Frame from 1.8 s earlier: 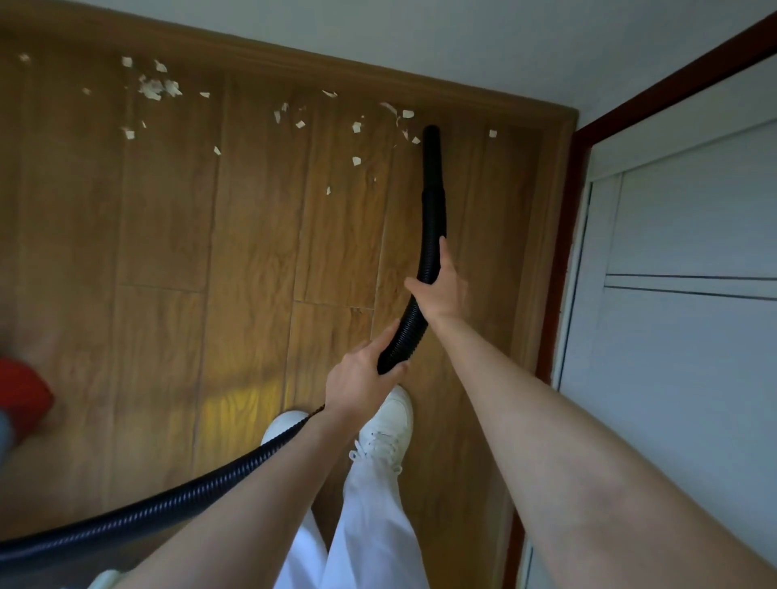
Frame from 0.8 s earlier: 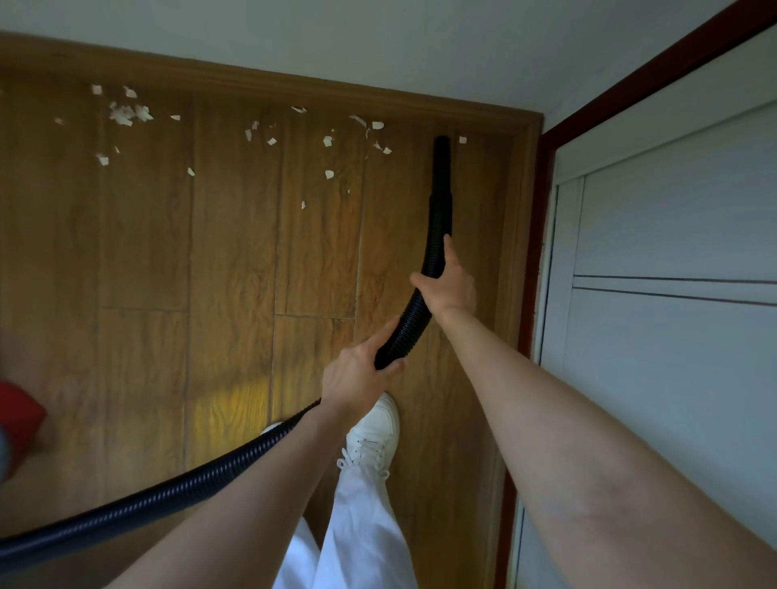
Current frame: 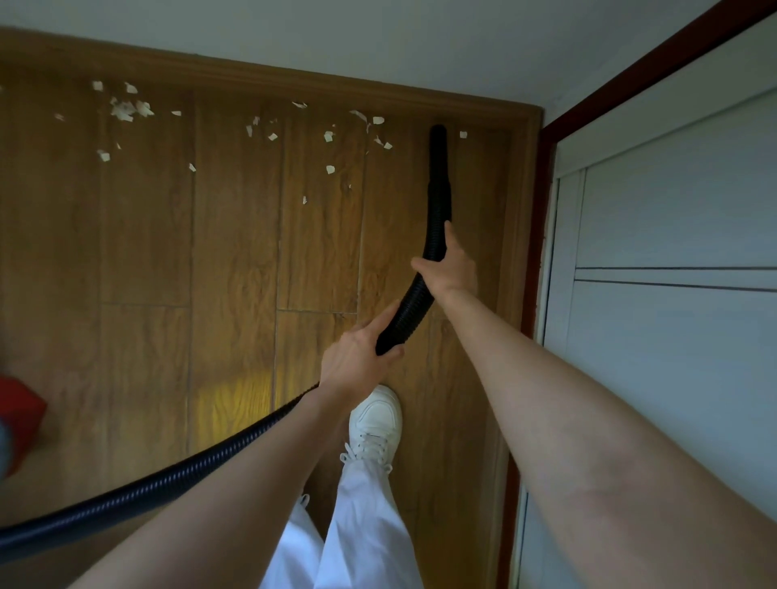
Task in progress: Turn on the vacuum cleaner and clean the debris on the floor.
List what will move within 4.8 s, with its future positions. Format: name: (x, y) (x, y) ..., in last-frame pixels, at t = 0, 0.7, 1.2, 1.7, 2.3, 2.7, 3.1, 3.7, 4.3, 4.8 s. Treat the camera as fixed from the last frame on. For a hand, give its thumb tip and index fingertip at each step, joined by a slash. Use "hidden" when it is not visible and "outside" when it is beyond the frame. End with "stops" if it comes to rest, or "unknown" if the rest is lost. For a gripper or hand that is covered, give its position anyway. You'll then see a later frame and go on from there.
black vacuum hose with nozzle: (409, 312) (423, 294) (445, 289) (445, 291) (428, 318) (337, 326) (382, 313) (350, 317) (372, 329) (320, 390)
left hand: (402, 339)/(395, 292) (417, 321)/(409, 270) (440, 313)/(431, 260) (438, 316)/(429, 263) (425, 348)/(414, 295) (338, 359)/(315, 311) (373, 342)/(359, 292) (350, 356)/(327, 299) (363, 368)/(348, 315) (316, 439)/(296, 381)
right hand: (415, 257)/(450, 221) (427, 236)/(463, 203) (447, 233)/(481, 198) (444, 238)/(480, 203) (423, 261)/(457, 220) (322, 268)/(348, 215) (379, 253)/(411, 211) (335, 256)/(359, 205) (370, 276)/(398, 230) (308, 326)/(332, 271)

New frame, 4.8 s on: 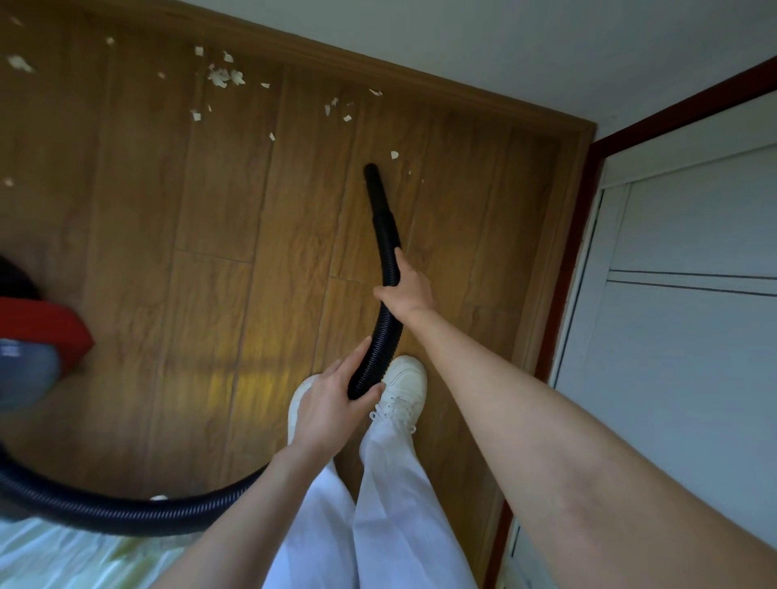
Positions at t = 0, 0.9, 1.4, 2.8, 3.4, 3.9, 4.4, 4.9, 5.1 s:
black vacuum hose with nozzle: (384, 342) (368, 352) (409, 310) (386, 316) (319, 283) (354, 261) (329, 262) (320, 317) (305, 290)
left hand: (382, 380)/(369, 330) (372, 387)/(354, 339) (400, 340)/(393, 299) (386, 346)/(371, 302) (320, 314)/(302, 274) (343, 282)/(331, 239) (321, 285)/(311, 241) (311, 347)/(300, 300) (297, 317)/(283, 273)
right hand: (375, 288)/(398, 244) (357, 296)/(376, 249) (410, 263)/(439, 225) (376, 261)/(398, 221) (299, 235)/(319, 187) (352, 209)/(381, 171) (328, 206)/(358, 167) (316, 264)/(347, 220) (298, 239)/(325, 192)

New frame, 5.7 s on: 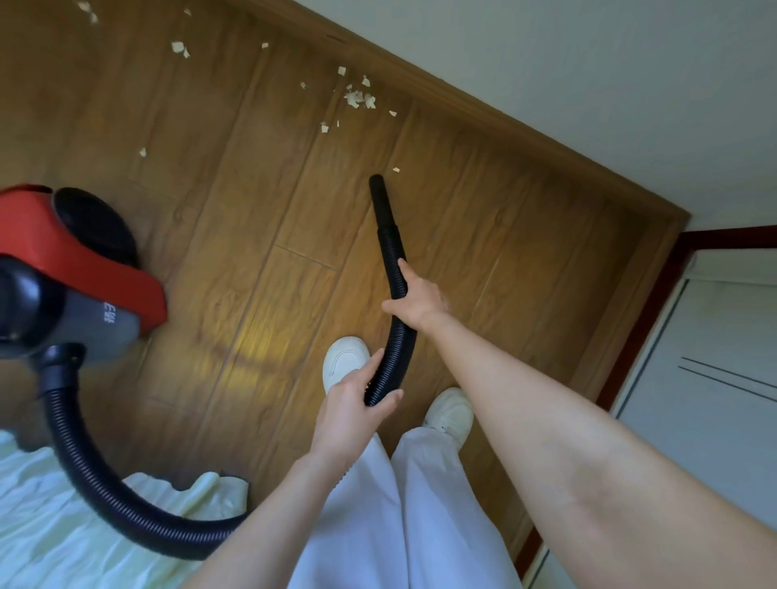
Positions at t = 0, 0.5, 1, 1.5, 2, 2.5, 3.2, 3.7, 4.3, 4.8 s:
black vacuum hose with nozzle: (397, 352) (418, 322) (389, 270) (384, 264) (366, 243) (360, 229) (372, 219) (373, 313) (359, 276) (301, 293)
left hand: (400, 388)/(389, 340) (417, 353)/(401, 308) (390, 294)/(372, 254) (385, 288)/(366, 250) (364, 263)/(345, 229) (362, 247)/(341, 212) (371, 239)/(350, 205) (374, 340)/(359, 300) (358, 296)/(339, 257) (300, 315)/(279, 283)
right hand: (384, 302)/(404, 256) (412, 269)/(439, 228) (379, 219)/(399, 174) (374, 216)/(396, 170) (358, 193)/(377, 146) (345, 182)/(360, 133) (357, 177)/(373, 129) (360, 264)/(376, 216) (346, 229)/(359, 181) (278, 255)/(276, 204)

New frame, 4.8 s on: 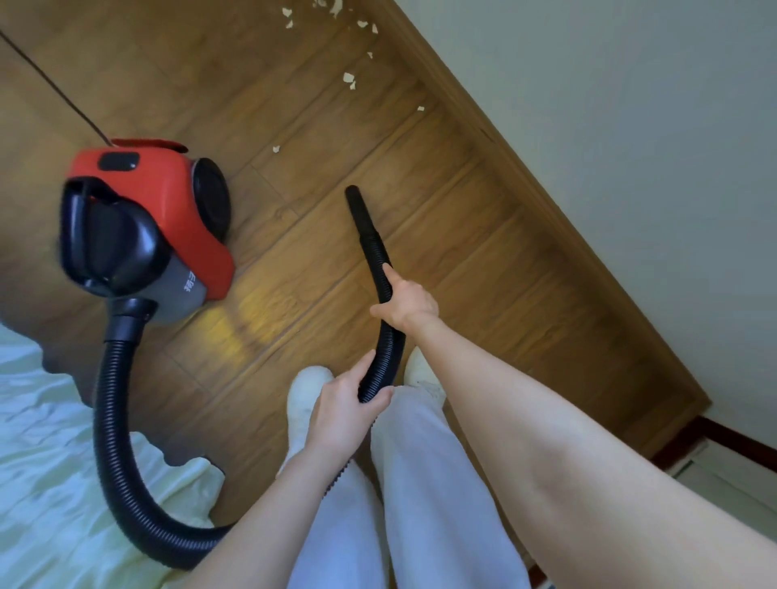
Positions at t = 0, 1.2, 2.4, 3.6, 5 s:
black vacuum hose with nozzle: (387, 355) (332, 275) (367, 232) (306, 208) (291, 131)
red and black canister vacuum cleaner: (143, 230) (122, 222) (123, 210) (124, 217) (124, 217)
left hand: (391, 383)/(379, 343) (312, 295)/(319, 258) (351, 258)/(367, 217) (289, 225)/(301, 187) (277, 143)/(281, 102)
right hand: (374, 307)/(388, 259) (352, 234)/(385, 204) (390, 181)/(427, 168) (330, 163)/(369, 141) (315, 83)/(353, 64)

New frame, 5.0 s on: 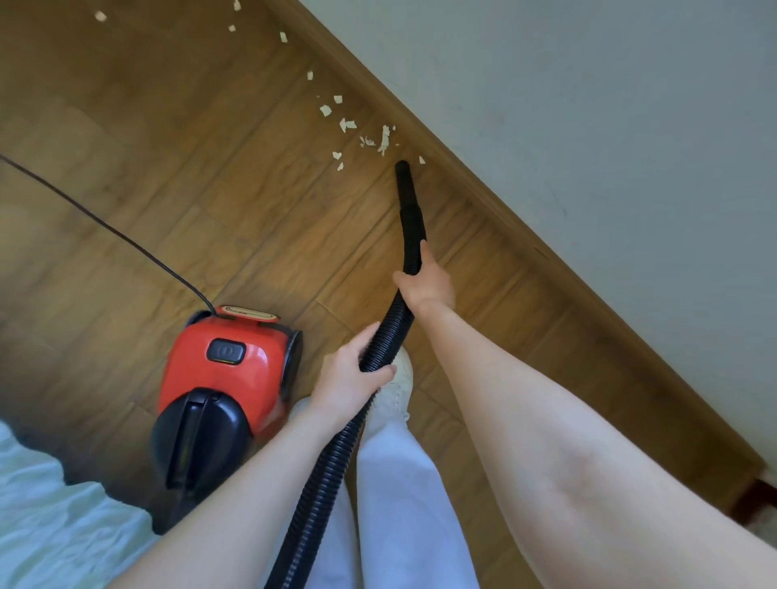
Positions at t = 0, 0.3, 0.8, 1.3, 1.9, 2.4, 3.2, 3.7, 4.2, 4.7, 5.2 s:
black vacuum hose with nozzle: (391, 330) (422, 345) (381, 310) (377, 352) (388, 341) (344, 300) (350, 280) (395, 306) (383, 279) (356, 285) (335, 282)
left hand: (394, 367)/(386, 318) (426, 379)/(417, 328) (387, 344)/(372, 296) (384, 390)/(370, 338) (391, 376)/(379, 326) (351, 330)/(333, 286) (359, 307)/(336, 264) (398, 340)/(382, 290) (389, 308)/(371, 261) (362, 313)/(344, 264) (345, 306)/(318, 266)
right hand: (400, 270)/(427, 239) (431, 285)/(459, 253) (384, 253)/(409, 217) (372, 292)/(393, 253) (384, 281)/(404, 247) (341, 242)/(360, 204) (341, 223)/(356, 183) (394, 249)/(414, 212) (380, 223)/(402, 186) (355, 225)/(379, 190) (327, 222)/(345, 183)

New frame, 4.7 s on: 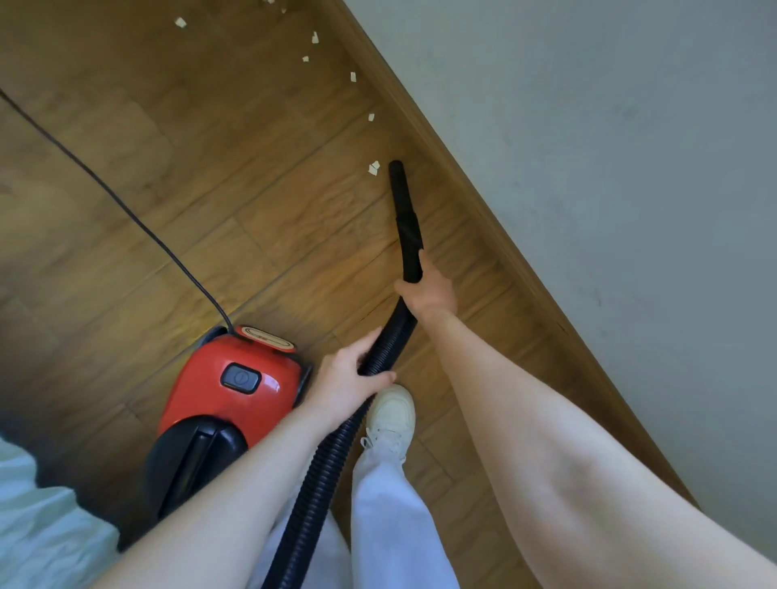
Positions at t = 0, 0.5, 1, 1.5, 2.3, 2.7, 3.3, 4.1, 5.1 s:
black vacuum hose with nozzle: (391, 340) (369, 332) (390, 370) (378, 318) (353, 287) (330, 262) (227, 207) (260, 237) (234, 198)
red and black canister vacuum cleaner: (223, 417) (223, 417) (223, 417) (223, 417) (223, 417) (118, 387) (72, 336) (60, 348) (60, 348)
left hand: (397, 375)/(386, 320) (380, 364)/(358, 316) (394, 409)/(383, 356) (382, 353)/(370, 305) (353, 317)/(344, 272) (315, 288)/(321, 243) (207, 226)/(213, 183) (239, 257)/(243, 209) (227, 214)/(216, 167)
right hand: (398, 278)/(426, 246) (370, 270)/(394, 233) (390, 308)/(413, 271) (383, 259)/(408, 224) (361, 232)/(386, 199) (354, 214)/(386, 188) (265, 157)/(308, 133) (290, 187)/(325, 159) (240, 145)/(268, 107)

